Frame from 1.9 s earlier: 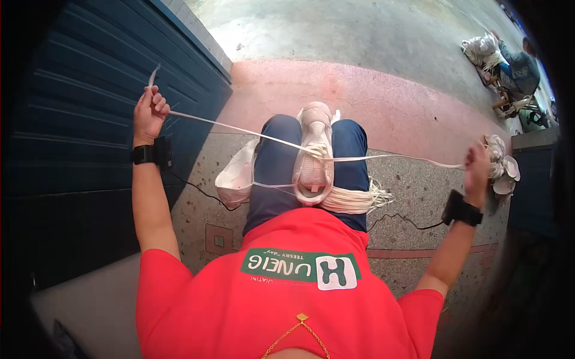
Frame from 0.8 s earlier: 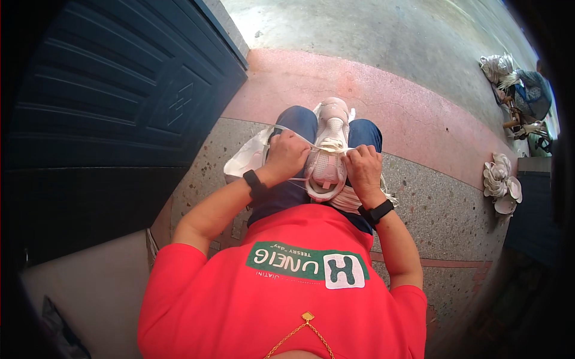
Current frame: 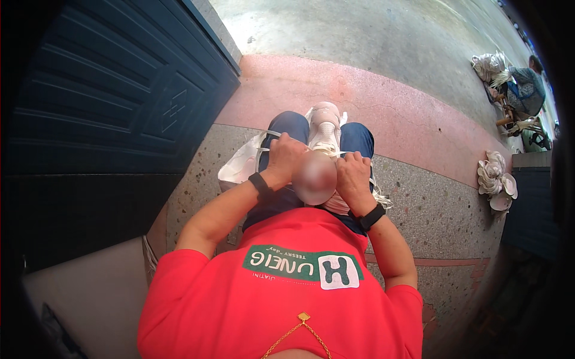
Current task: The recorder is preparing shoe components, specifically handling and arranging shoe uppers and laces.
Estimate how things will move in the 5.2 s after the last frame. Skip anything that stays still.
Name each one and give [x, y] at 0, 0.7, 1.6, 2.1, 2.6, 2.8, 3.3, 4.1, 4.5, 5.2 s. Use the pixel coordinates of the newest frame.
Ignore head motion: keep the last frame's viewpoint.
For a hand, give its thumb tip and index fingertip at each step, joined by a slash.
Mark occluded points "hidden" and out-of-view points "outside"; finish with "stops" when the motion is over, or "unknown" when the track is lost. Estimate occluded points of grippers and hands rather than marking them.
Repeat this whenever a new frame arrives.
flat white shoelace: [324, 146] [333, 155] [347, 164] [324, 154] [321, 148] [320, 152] [332, 159] [324, 155] stops
left hand: [309, 156]/[305, 153] [324, 160]/[322, 156] [329, 147]/[328, 144] [302, 164]/[298, 164] [281, 146]/[283, 139] [279, 143]/[282, 135] [320, 152]/[320, 152] [194, 43]/[202, 58] [296, 143]/[299, 142] [311, 168]/[308, 167]
right hand: [332, 170]/[340, 168] [340, 168]/[339, 163] [552, 193]/[549, 195] [317, 183]/[322, 185] [312, 164]/[315, 162] [356, 154]/[354, 158] [530, 209]/[525, 209] [362, 158]/[362, 152] [334, 180]/[340, 183] [329, 175]/[329, 161]

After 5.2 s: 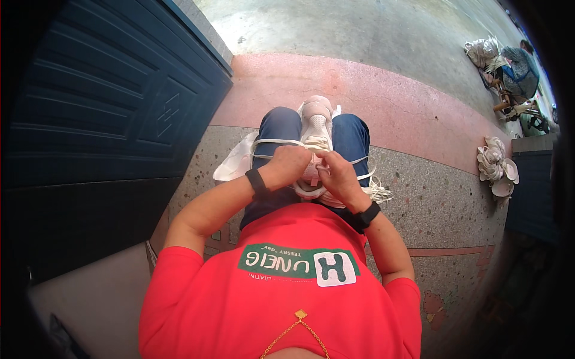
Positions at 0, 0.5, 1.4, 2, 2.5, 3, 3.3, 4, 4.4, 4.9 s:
left hand: [304, 162]/[301, 161] [312, 158]/[307, 159] [317, 153]/[318, 145] [324, 154]/[320, 151] [304, 174]/[313, 169] [307, 178]/[317, 171] [301, 156]/[307, 144] [264, 135]/[266, 118] [177, 145]/[178, 140] [301, 155]/[297, 152]
right hand: [322, 167]/[321, 153] [327, 169]/[327, 147] [325, 163]/[326, 147] [334, 138]/[332, 142] [332, 155]/[328, 156] [323, 159]/[321, 156] [320, 161]/[318, 151] [363, 152]/[360, 150] [442, 192]/[439, 190] [329, 171]/[332, 166]

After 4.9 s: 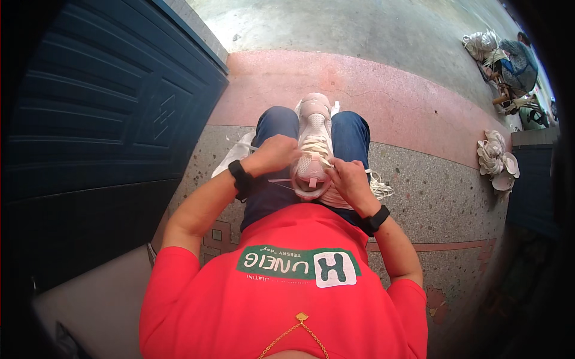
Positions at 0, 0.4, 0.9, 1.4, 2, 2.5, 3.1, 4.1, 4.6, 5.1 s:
left hand: [299, 156]/[295, 153] [289, 158]/[290, 152] [299, 152]/[294, 162] [299, 156]/[291, 164] [257, 107]/[268, 122] [270, 142]/[264, 133] [199, 89]/[206, 86] [288, 155]/[286, 155] [292, 155]/[289, 157] [295, 166]/[289, 157]
right hand: [328, 171]/[331, 166] [334, 172]/[333, 169] [321, 157]/[314, 151] [321, 154]/[316, 148] [338, 169]/[337, 165] [369, 152]/[367, 151] [383, 149]/[380, 145] [339, 167]/[339, 166] [333, 164]/[333, 162] [327, 166]/[334, 164]

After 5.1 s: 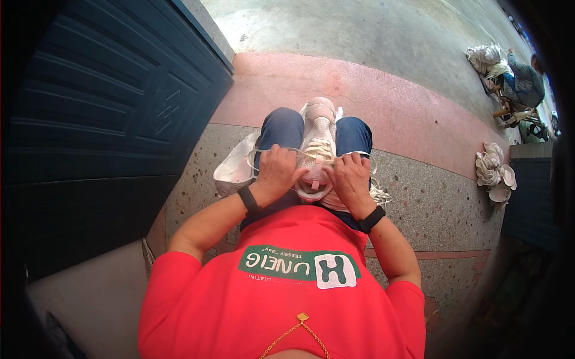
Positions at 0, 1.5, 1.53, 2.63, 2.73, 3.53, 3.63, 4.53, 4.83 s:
flat white shoelace: [318, 150] [316, 148] [317, 148] [317, 159] [318, 159] [339, 150] [326, 154] [319, 153] [317, 153]
left hand: [300, 167]/[294, 159] [296, 162]/[297, 157] [296, 162]/[297, 157] [298, 153]/[296, 152] [302, 145]/[301, 145] [329, 152]/[329, 157] [310, 117]/[317, 125] [290, 162]/[288, 163] [294, 165]/[291, 166]
right hand: [331, 169]/[337, 167] [308, 168]/[311, 164] [308, 167]/[310, 164] [458, 174]/[439, 175] [478, 179]/[457, 178] [447, 85]/[437, 93] [449, 103]/[444, 116] [334, 174]/[334, 173] [334, 170]/[340, 172]

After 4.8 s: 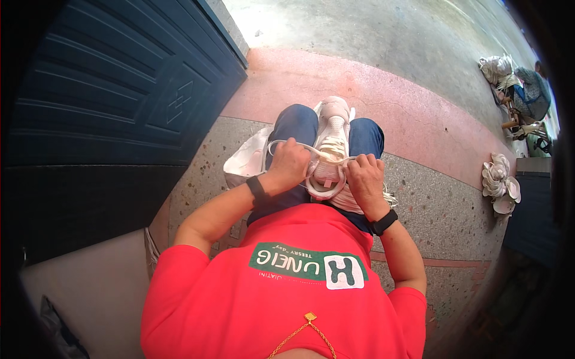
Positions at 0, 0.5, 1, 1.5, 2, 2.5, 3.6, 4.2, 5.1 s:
pink and white laced shoe upper: [331, 148] [332, 147] [330, 147] [327, 152] [329, 148] [309, 149] [153, 110] stops
flat white shoelace: [331, 152] [332, 152] [332, 152] [330, 143] [331, 153] [313, 151] hidden hidden hidden
stack of nested pink shoe uppers: [246, 160] [246, 160] [246, 160] [246, 160] [246, 160] [204, 165] [270, 177] [338, 157] [333, 162]
left hand: [307, 162]/[304, 163] [313, 168]/[311, 163] [312, 172]/[311, 168] [335, 130]/[335, 127] [246, 161]/[244, 156] [220, 167]/[221, 158] [210, 159]/[203, 171] [286, 190]/[303, 173] [300, 199]/[305, 189]
right hand: [346, 170]/[352, 172] [342, 176]/[349, 176] [345, 179]/[343, 173] [340, 132]/[340, 127] [379, 151]/[380, 144] [315, 144]/[314, 140] [344, 144]/[334, 141] [384, 124]/[361, 116] [342, 177]/[324, 179]

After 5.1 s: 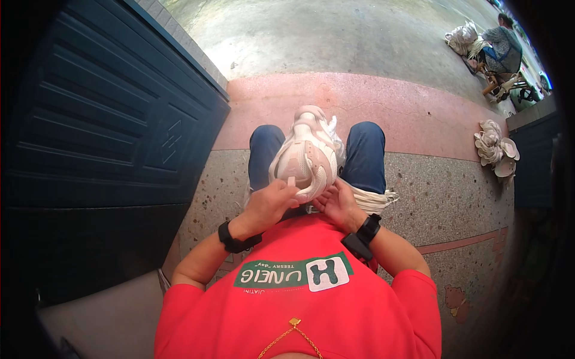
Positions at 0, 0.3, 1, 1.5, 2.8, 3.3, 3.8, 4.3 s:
stack of nested pink shoe uppers: [305, 157] [313, 139] [356, 122] [304, 118] [175, 99] [137, 113] [224, 126] [298, 142]
left hand: [293, 203]/[295, 194] [300, 179]/[299, 168] [297, 163]/[290, 151] [277, 151]/[281, 150] [157, 144]/[164, 123] [114, 182]/[112, 151] [241, 156]/[234, 143] [307, 183]/[302, 167]
right hand: [331, 178]/[315, 185] [326, 168]/[319, 171] [330, 195]/[329, 191] [325, 136]/[319, 141] [231, 47]/[222, 56] [160, 42]/[152, 53] [289, 94]/[283, 97] [339, 147]/[330, 151]

